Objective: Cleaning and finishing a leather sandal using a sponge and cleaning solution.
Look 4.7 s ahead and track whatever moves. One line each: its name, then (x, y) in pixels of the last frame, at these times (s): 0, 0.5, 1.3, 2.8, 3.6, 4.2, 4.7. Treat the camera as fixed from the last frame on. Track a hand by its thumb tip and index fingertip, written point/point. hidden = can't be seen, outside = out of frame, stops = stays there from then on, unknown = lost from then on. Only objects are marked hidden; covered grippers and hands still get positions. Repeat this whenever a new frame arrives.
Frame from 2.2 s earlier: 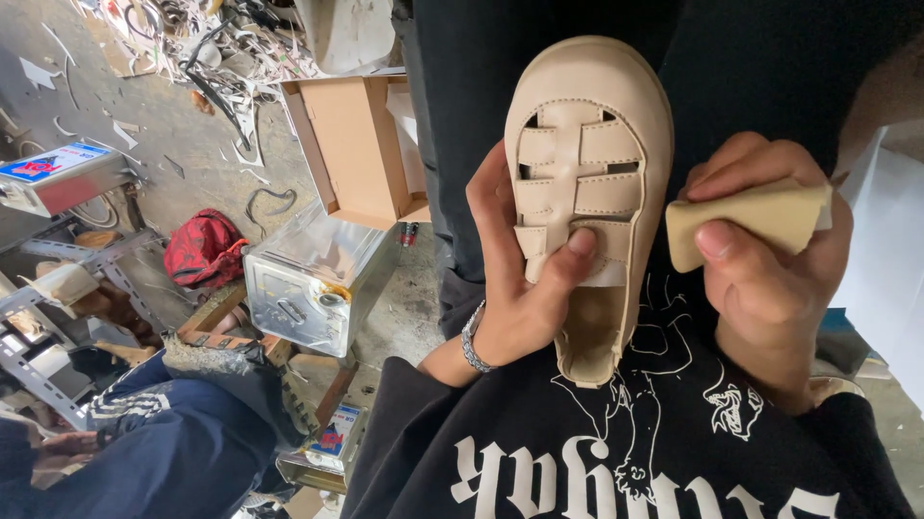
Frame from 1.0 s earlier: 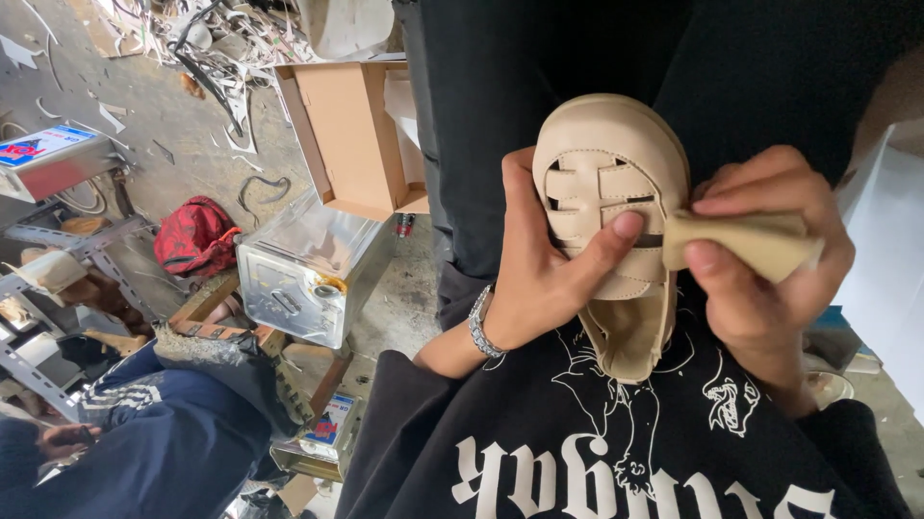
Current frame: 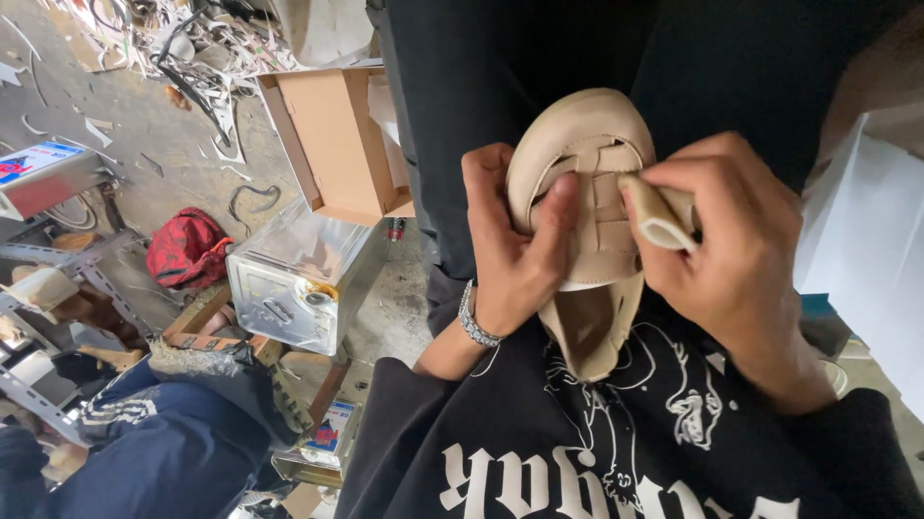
folded yellowish sponge: (658, 213) (705, 185) (731, 194) (797, 186) (776, 199) (746, 210) (647, 235)
left hand: (561, 182)/(520, 174) (554, 181)/(523, 166) (599, 195)/(545, 163) (597, 204)/(546, 177) (602, 201)/(551, 181) (617, 211)/(551, 167) (613, 201)/(546, 172)
right hand: (626, 177)/(654, 170) (666, 177)/(683, 161) (696, 197)/(696, 171) (764, 188)/(770, 157) (725, 195)/(740, 173) (702, 204)/(721, 183) (637, 212)/(656, 208)

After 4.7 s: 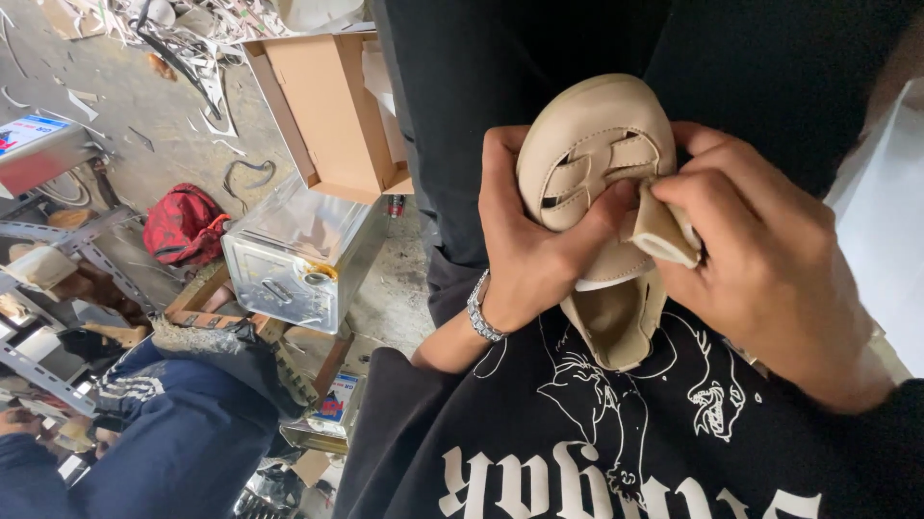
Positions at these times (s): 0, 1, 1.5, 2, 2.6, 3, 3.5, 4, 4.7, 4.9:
beige leather sandal: (601, 213) (594, 211) (591, 218) (598, 218) (604, 224) (605, 217) (609, 219) (609, 222) (605, 266) (605, 269)
folded yellowish sponge: (664, 228) (658, 210) (665, 211) (763, 204) (670, 224) (705, 214) (724, 205) (710, 220) (859, 184) (844, 190)
left hand: (628, 191)/(554, 156) (620, 181)/(547, 154) (618, 188)/(545, 162) (611, 196)/(540, 165) (623, 197)/(552, 169) (623, 191)/(548, 162) (621, 182)/(558, 160) (622, 182)/(559, 159) (610, 242)/(544, 185) (615, 245)/(545, 186)
right hand: (653, 201)/(675, 199) (654, 205)/(663, 189) (641, 199)/(656, 181) (701, 172)/(730, 159) (650, 189)/(663, 185) (648, 190)/(666, 176) (664, 193)/(684, 176) (663, 193)/(678, 179) (830, 186)/(830, 142) (788, 188)/(801, 148)

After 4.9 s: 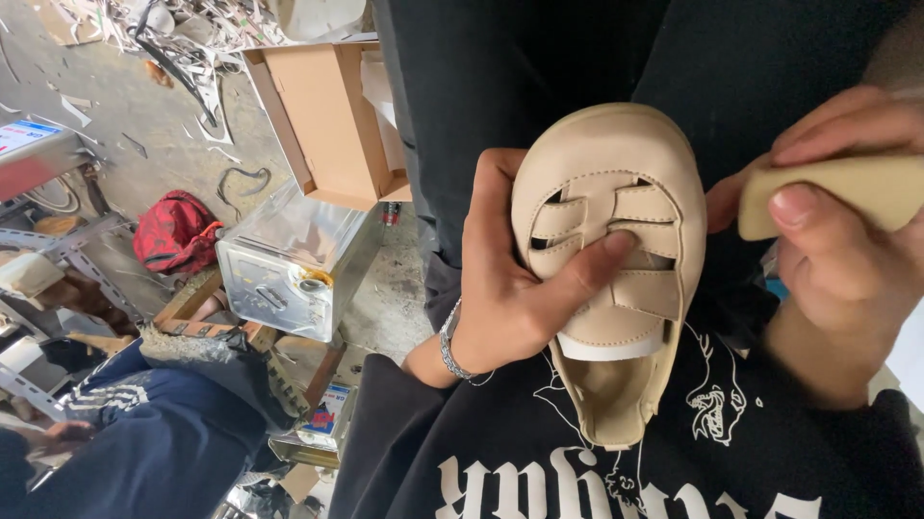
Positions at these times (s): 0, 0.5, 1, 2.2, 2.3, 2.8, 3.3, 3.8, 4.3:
beige leather sandal: (612, 265) (621, 235) (651, 219) (641, 206) (640, 206) (633, 223) (628, 220) (613, 228) (650, 252)
folded yellowish sponge: (834, 193) (818, 187) (816, 149) (809, 132) (808, 143) (746, 231) (713, 242) (646, 250) (841, 33)
left hand: (622, 242)/(553, 187) (642, 222)/(571, 166) (599, 232)/(603, 126) (606, 223)/(594, 122) (605, 222)/(593, 122) (598, 215)/(596, 141) (557, 188)/(596, 94) (573, 190)/(618, 97) (587, 209)/(649, 125)
right hand: (783, 191)/(794, 154) (777, 182)/(789, 153) (784, 147)/(796, 120) (801, 132)/(808, 97) (793, 147)/(801, 108) (698, 238)/(718, 202) (663, 236)/(704, 206) (613, 199)/(642, 187) (788, 39)/(807, 15)

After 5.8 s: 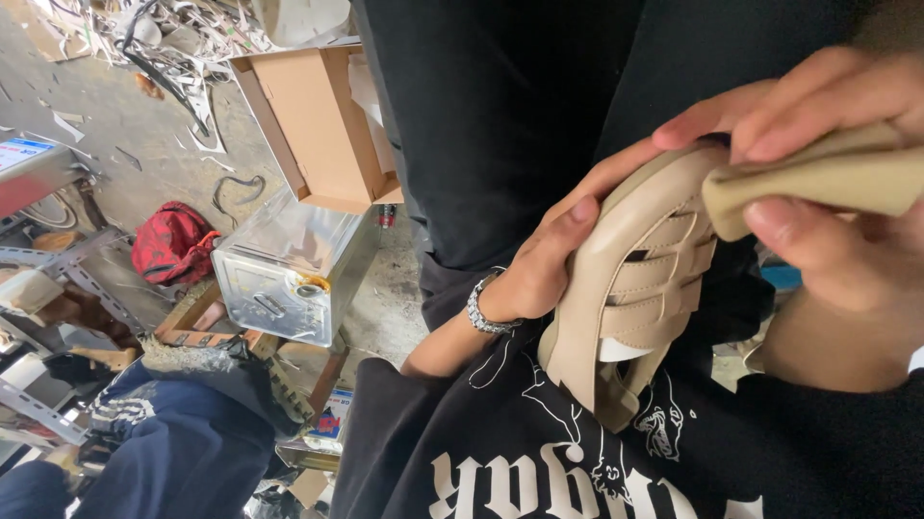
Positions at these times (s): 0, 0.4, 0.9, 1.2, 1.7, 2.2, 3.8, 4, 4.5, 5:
beige leather sandal: (632, 277) (612, 288) (609, 292) (610, 289) (613, 287) (604, 299) (527, 228) (523, 237) (538, 246) (512, 224)
folded yellowish sponge: (811, 182) (667, 236) (721, 210) (719, 203) (690, 200) (662, 243) (786, 212) (708, 232) (657, 176) (620, 256)
left hand: (590, 201)/(661, 141) (583, 207)/(641, 155) (573, 203)/(632, 144) (574, 203)/(628, 153) (582, 200)/(634, 143) (585, 187)/(637, 141) (464, 139)/(589, 128) (465, 139)/(582, 124) (445, 143)/(518, 127) (432, 144)/(493, 121)
right hand: (749, 199)/(757, 148) (623, 212)/(653, 197) (644, 236)/(660, 201) (646, 207)/(673, 192) (622, 199)/(642, 187) (633, 216)/(651, 196) (822, 232)/(801, 172) (673, 239)/(685, 198) (610, 178)/(638, 134) (595, 280)/(599, 235)

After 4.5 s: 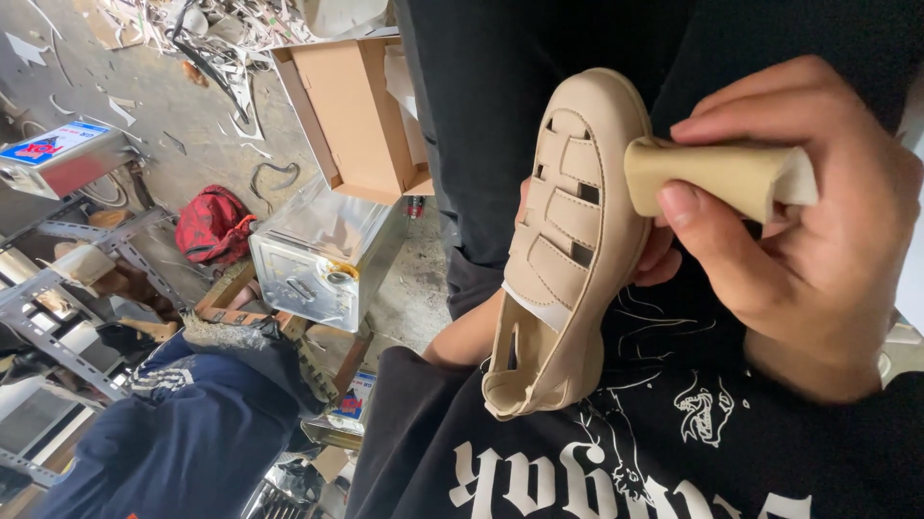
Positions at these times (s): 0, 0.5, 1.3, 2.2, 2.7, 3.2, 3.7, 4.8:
beige leather sandal: (572, 242) (545, 218) (549, 213) (538, 175) (607, 172) (677, 174) (716, 160) (749, 84)
folded yellowish sponge: (716, 177) (664, 259) (675, 249) (814, 214) outside outside outside (779, 207)
left hand: (482, 133)/(558, 118) (468, 135)/(532, 112) (441, 137)/(491, 106) (452, 124)/(516, 65) (489, 137)/(536, 94) (590, 185)/(617, 159) (683, 242)/(679, 215) (691, 169)/(697, 142)
right hand: (664, 177)/(698, 132) (635, 282)/(643, 236) (637, 259)/(642, 225) (794, 224)/(786, 180) outside/(923, 263) (919, 229)/outside outside (749, 180)/(792, 157)

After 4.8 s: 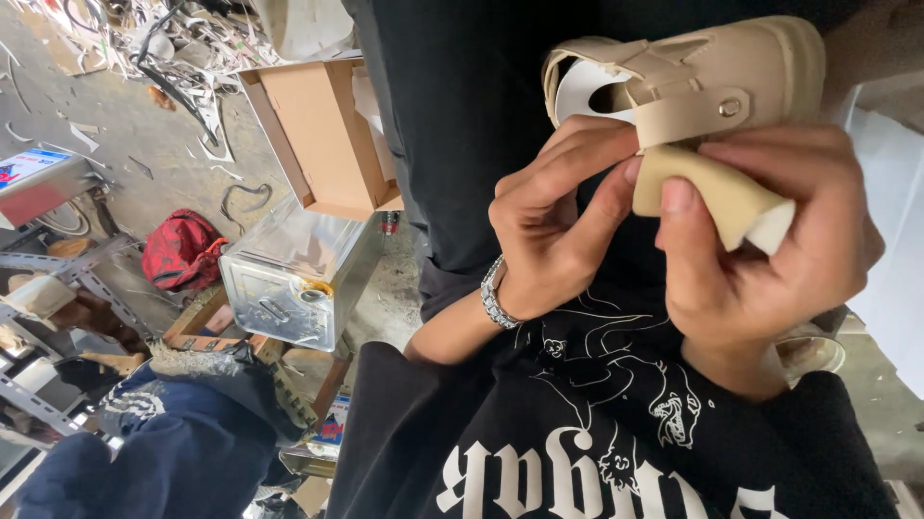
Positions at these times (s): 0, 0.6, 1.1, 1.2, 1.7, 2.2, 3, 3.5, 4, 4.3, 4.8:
beige leather sandal: (681, 87) (673, 82) (670, 70) (666, 64) (666, 88) (663, 101) (676, 80) (673, 65) (664, 72) (676, 79) (672, 85)
folded yellowish sponge: (716, 196) (665, 199) (691, 169) (711, 148) (676, 223) (796, 186) (709, 179) (698, 168) (730, 154) (811, 98) (807, 128)
left hand: (638, 166)/(641, 141) (620, 163)/(634, 148) (626, 160)/(633, 143) (624, 164)/(631, 147) (613, 163)/(616, 154) (625, 173)/(624, 159) (628, 161)/(635, 144) (633, 148)/(641, 137) (641, 144)/(648, 123) (661, 125)/(663, 110) (651, 101)/(640, 90)
right hand: (687, 172)/(725, 151) (636, 150)/(674, 149) (660, 134)/(706, 119) (660, 123)/(705, 115) (662, 204)/(688, 182) (820, 196)/(800, 130) (662, 145)/(713, 132) (643, 104)/(685, 112) (658, 107)/(707, 96) (746, 90)/(770, 83) (757, 129)/(782, 76)

